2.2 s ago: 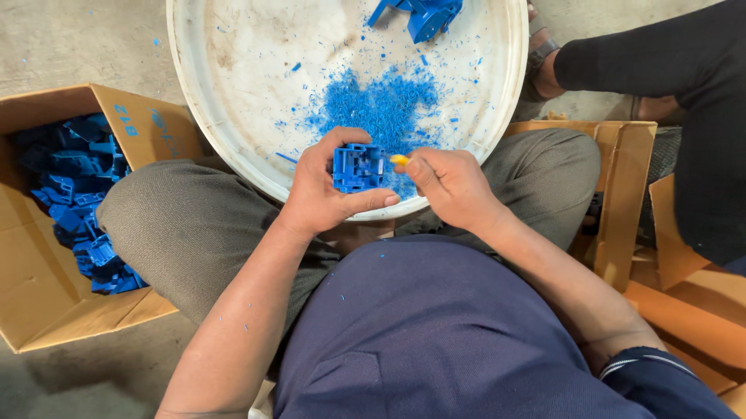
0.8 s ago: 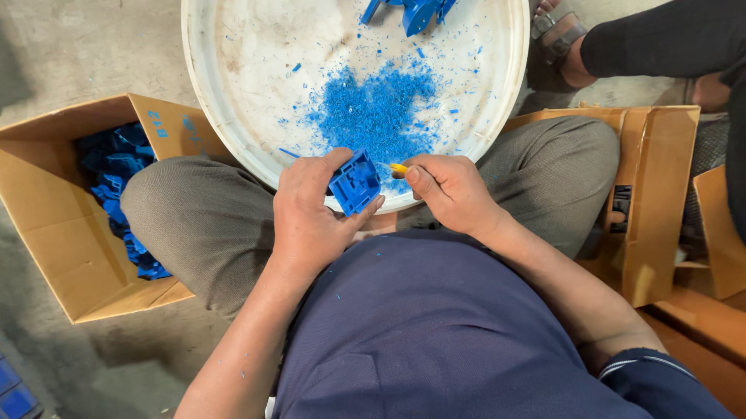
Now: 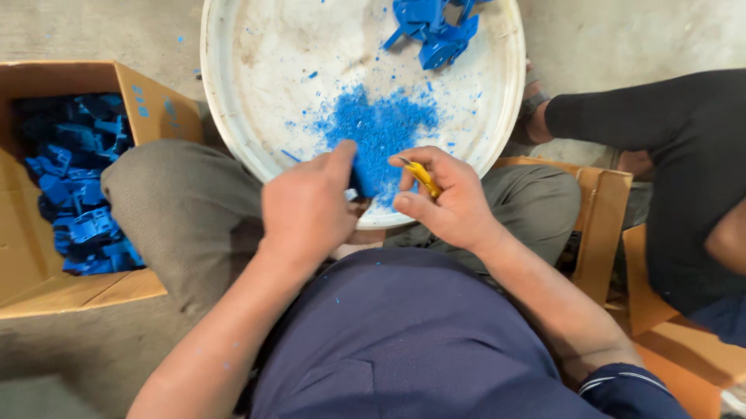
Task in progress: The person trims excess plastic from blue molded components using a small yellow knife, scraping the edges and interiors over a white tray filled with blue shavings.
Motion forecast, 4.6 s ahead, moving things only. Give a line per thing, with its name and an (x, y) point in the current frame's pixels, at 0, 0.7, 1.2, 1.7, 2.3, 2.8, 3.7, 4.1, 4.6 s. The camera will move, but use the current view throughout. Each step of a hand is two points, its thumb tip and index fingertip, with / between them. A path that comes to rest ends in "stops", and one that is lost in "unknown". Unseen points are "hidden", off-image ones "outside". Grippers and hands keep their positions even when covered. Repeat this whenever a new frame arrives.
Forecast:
small yellow knife: (421, 176) (429, 150) (437, 150) (443, 160) (409, 172) (400, 156) (390, 180) (408, 168) (395, 178)
blue molded plastic component: (366, 177) (393, 165) (399, 163) (399, 163) (387, 199) (354, 152) (347, 148) (355, 176) (360, 190)
left hand: (363, 191)/(344, 151) (397, 190)/(391, 165) (377, 161)/(386, 161) (375, 160)/(382, 153) (388, 216)/(404, 154) (363, 173)/(357, 132) (356, 164)/(345, 122) (351, 143)/(358, 136) (365, 155)/(371, 160)
right hand: (399, 196)/(399, 168) (418, 157)/(415, 157) (416, 156)/(418, 159) (413, 158)/(429, 162) (395, 182)/(395, 170) (408, 159)/(400, 155) (386, 182)/(385, 175) (390, 176)/(391, 159) (367, 190)/(394, 186)

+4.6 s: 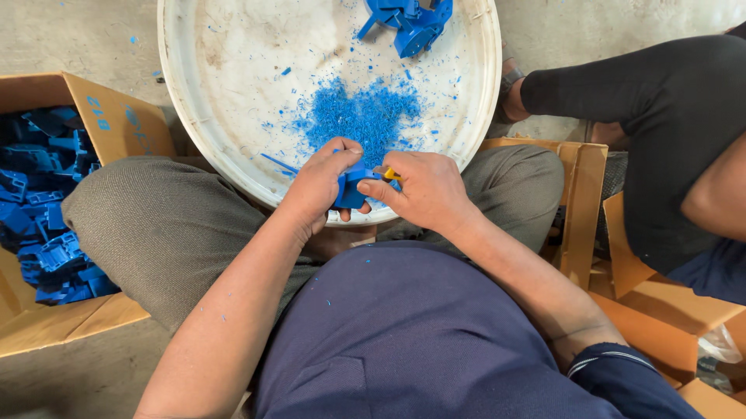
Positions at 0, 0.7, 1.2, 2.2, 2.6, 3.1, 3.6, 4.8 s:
small yellow knife: (389, 173) (400, 171) (415, 85) (367, 95) (432, 127) (409, 123) (414, 122) (378, 146)
blue molded plastic component: (353, 187) (316, 188) (86, 295) hidden hidden hidden hidden hidden
blue molded plastic component: hidden hidden hidden (337, 51) (364, 116) (365, 130) (354, 116) (359, 158)
left hand: (356, 150)/(362, 155) (297, 151)/(305, 142) (124, 192)/(101, 175) (340, 59)/(348, 68) (362, 116)/(367, 95) (359, 136)/(365, 112) (352, 112)/(346, 97) (357, 121)/(360, 117)
right hand: (361, 188)/(389, 181) (374, 185)/(387, 173) (395, 93)/(403, 83) (357, 99)/(359, 70) (410, 142)/(411, 97) (385, 128)/(392, 117) (402, 126)/(404, 117) (341, 194)/(371, 142)

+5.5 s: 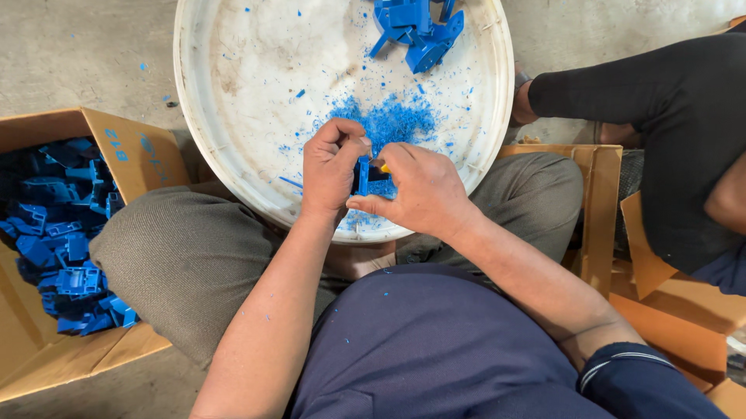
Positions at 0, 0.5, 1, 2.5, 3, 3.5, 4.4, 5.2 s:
small yellow knife: (384, 166) (384, 171) (386, 171) (383, 177) (385, 182) (382, 193) (412, 151) (398, 155)
blue molded plastic component: (365, 177) (366, 179) (367, 179) (368, 175) (365, 173) (365, 173) (372, 163) (373, 165)
left hand: (364, 141)/(364, 137) (367, 146)/(363, 142) (366, 145)/(361, 145) (365, 147)/(363, 145) (363, 145)/(360, 145) (361, 144)/(358, 144) (357, 127)/(369, 149) (358, 128)/(369, 149)
right hand: (352, 210)/(381, 167) (352, 211)/(384, 170) (352, 206)/(385, 171) (351, 205)/(389, 182) (351, 203)/(386, 189) (350, 201)/(387, 194) (380, 175)/(399, 150) (361, 204)/(397, 158)

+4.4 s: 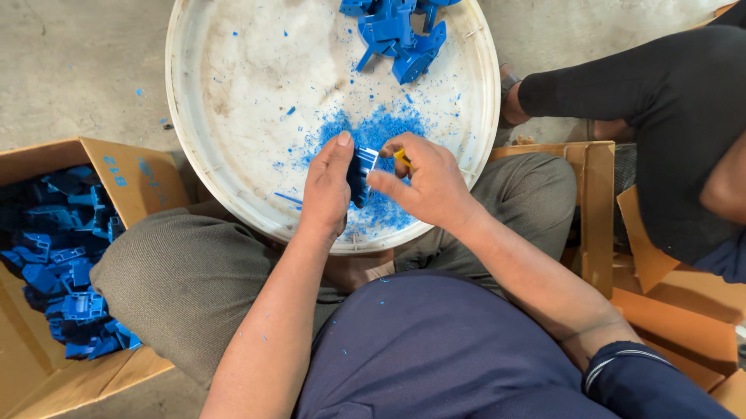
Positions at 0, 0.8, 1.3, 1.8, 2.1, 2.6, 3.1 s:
small yellow knife: (400, 157) (387, 162) (382, 174) (383, 179) (391, 180) (385, 171) (382, 176)
blue molded plastic component: (362, 171) (363, 172) (365, 172) (364, 171) (356, 165) (356, 157) (356, 154)
left hand: (345, 137)/(359, 157) (346, 137)/(359, 157) (351, 138)/(357, 161) (352, 138)/(354, 165) (338, 135)/(348, 150) (350, 163)/(342, 162) (353, 165)/(344, 164)
right hand: (370, 183)/(388, 156) (353, 212)/(386, 164) (347, 210)/(384, 177) (353, 202)/(389, 185) (360, 188)/(390, 186) (356, 186)/(384, 174) (357, 182)/(388, 184)

